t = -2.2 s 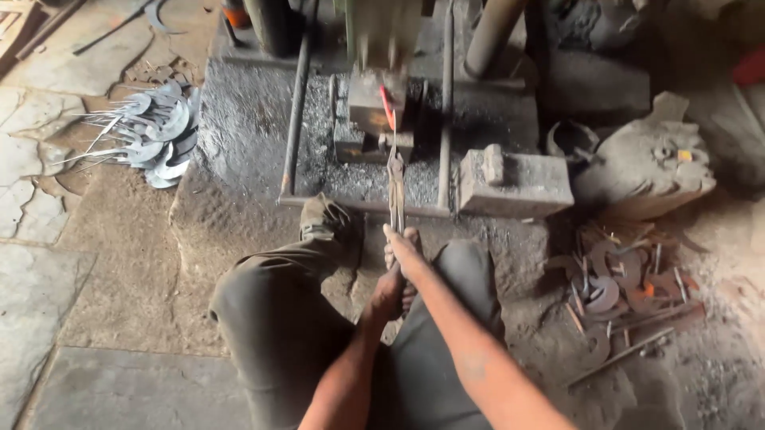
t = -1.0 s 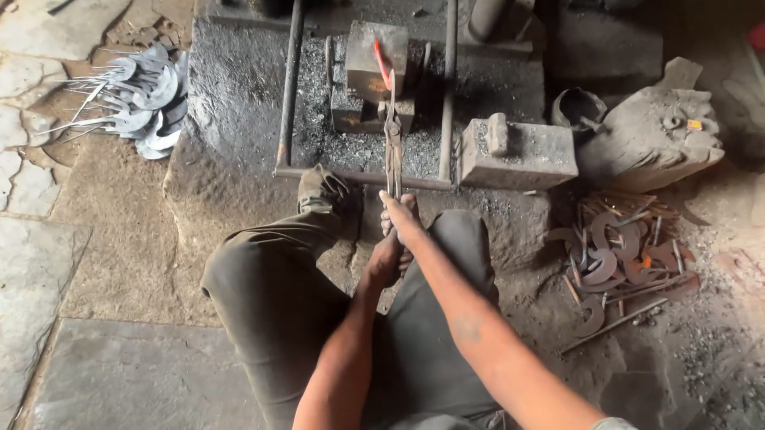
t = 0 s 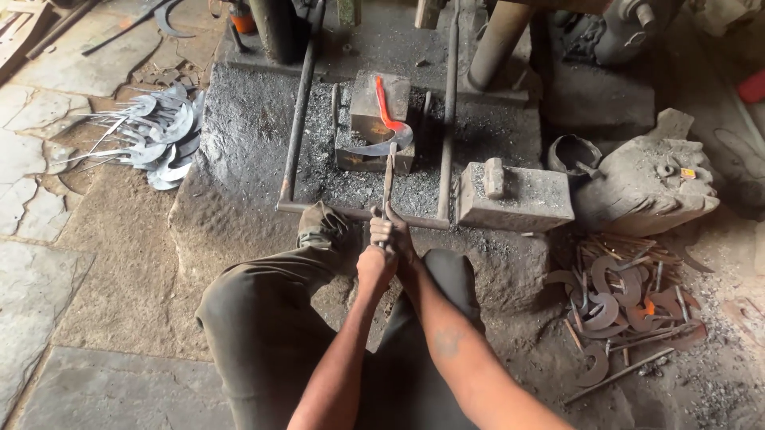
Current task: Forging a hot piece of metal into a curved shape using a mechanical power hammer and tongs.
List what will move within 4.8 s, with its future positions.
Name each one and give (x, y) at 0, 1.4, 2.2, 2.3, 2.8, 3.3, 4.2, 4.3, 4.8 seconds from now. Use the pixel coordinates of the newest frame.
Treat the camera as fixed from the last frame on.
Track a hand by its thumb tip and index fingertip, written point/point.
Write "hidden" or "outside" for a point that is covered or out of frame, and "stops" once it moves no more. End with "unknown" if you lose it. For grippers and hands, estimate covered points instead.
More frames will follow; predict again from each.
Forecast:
long metal tongs: (387, 197) (397, 209) (399, 205) (401, 204) (395, 208) (390, 198) (398, 195) stops
sickle blade with red-hot tang: (397, 127) (397, 124) (405, 137) (409, 132) (393, 126) (384, 140) (394, 141) (394, 140) (392, 120)
left hand: (390, 247)/(381, 258) (397, 255)/(401, 278) (398, 254)/(394, 268) (402, 254)/(402, 270) (406, 249)/(411, 269) (399, 245)/(401, 249) (405, 244)/(403, 248) (404, 243)/(405, 250) (406, 239)/(408, 268)
right hand: (389, 203)/(372, 209) (381, 223)/(389, 235) (395, 213)/(393, 225) (394, 216)/(394, 230) (386, 220)/(394, 231) (390, 200)/(389, 214) (400, 198)/(384, 205) (399, 201)/(381, 206) (388, 216)/(399, 223)

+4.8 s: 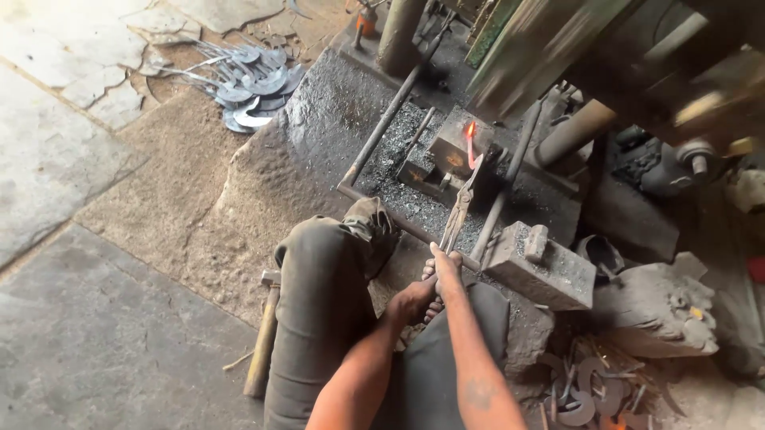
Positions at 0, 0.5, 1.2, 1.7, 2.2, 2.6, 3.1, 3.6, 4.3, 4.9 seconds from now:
long metal tongs: (451, 233) (449, 231) (445, 234) (444, 234) (447, 240) (443, 230) (448, 244) (440, 233) (440, 246) (434, 243)
sickle blade with red-hot tang: (475, 161) (475, 179) (479, 172) (474, 182) (479, 172) (470, 180) (482, 175) (473, 184) (476, 178) (468, 189)
left hand: (441, 270)/(434, 296) (437, 271)/(428, 284) (435, 271)/(430, 293) (426, 276)/(417, 287) (432, 273)/(424, 299) (429, 272)/(418, 281) (436, 278)/(423, 303) (424, 274)/(415, 281) (423, 281)/(414, 308) (419, 283)/(406, 291)
right hand: (432, 243)/(439, 253) (446, 237)/(437, 241) (432, 242)/(434, 252) (441, 238)/(432, 245) (429, 244)/(431, 258) (441, 234)/(428, 240) (430, 251)/(428, 263) (436, 239)/(432, 248) (422, 252)/(422, 265) (431, 246)/(426, 255)

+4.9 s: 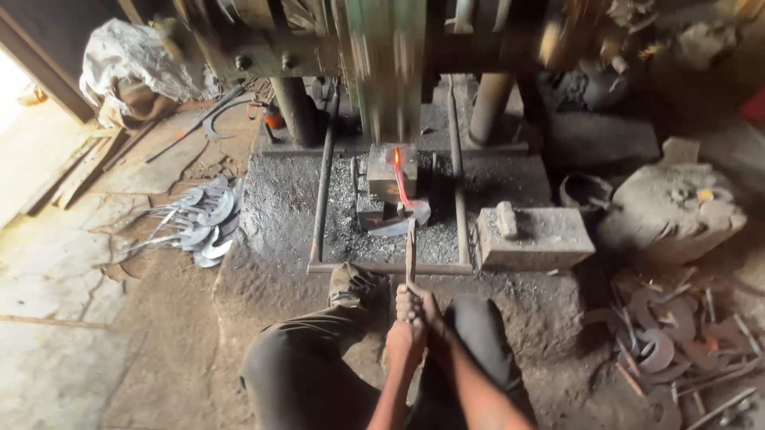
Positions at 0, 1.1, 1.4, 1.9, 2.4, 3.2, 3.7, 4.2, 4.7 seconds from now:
sickle blade with red-hot tang: (411, 204) (409, 202) (406, 187) (402, 207) (410, 201) (399, 209) (402, 196) (404, 206) (412, 195)

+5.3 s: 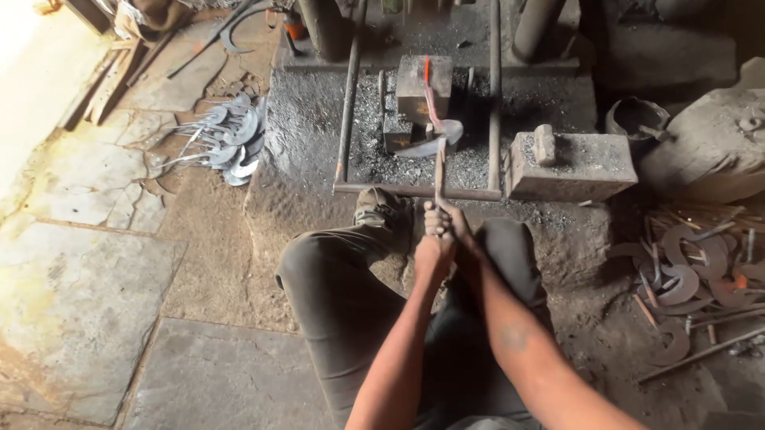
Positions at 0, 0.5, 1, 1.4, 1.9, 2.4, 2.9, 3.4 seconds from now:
left hand: (444, 238)/(449, 259) (445, 241)/(448, 263) (445, 240)/(441, 263) (438, 245)/(431, 257) (449, 236)/(448, 258) (440, 241)/(433, 257) (439, 236)/(446, 261) (438, 238)/(437, 259)

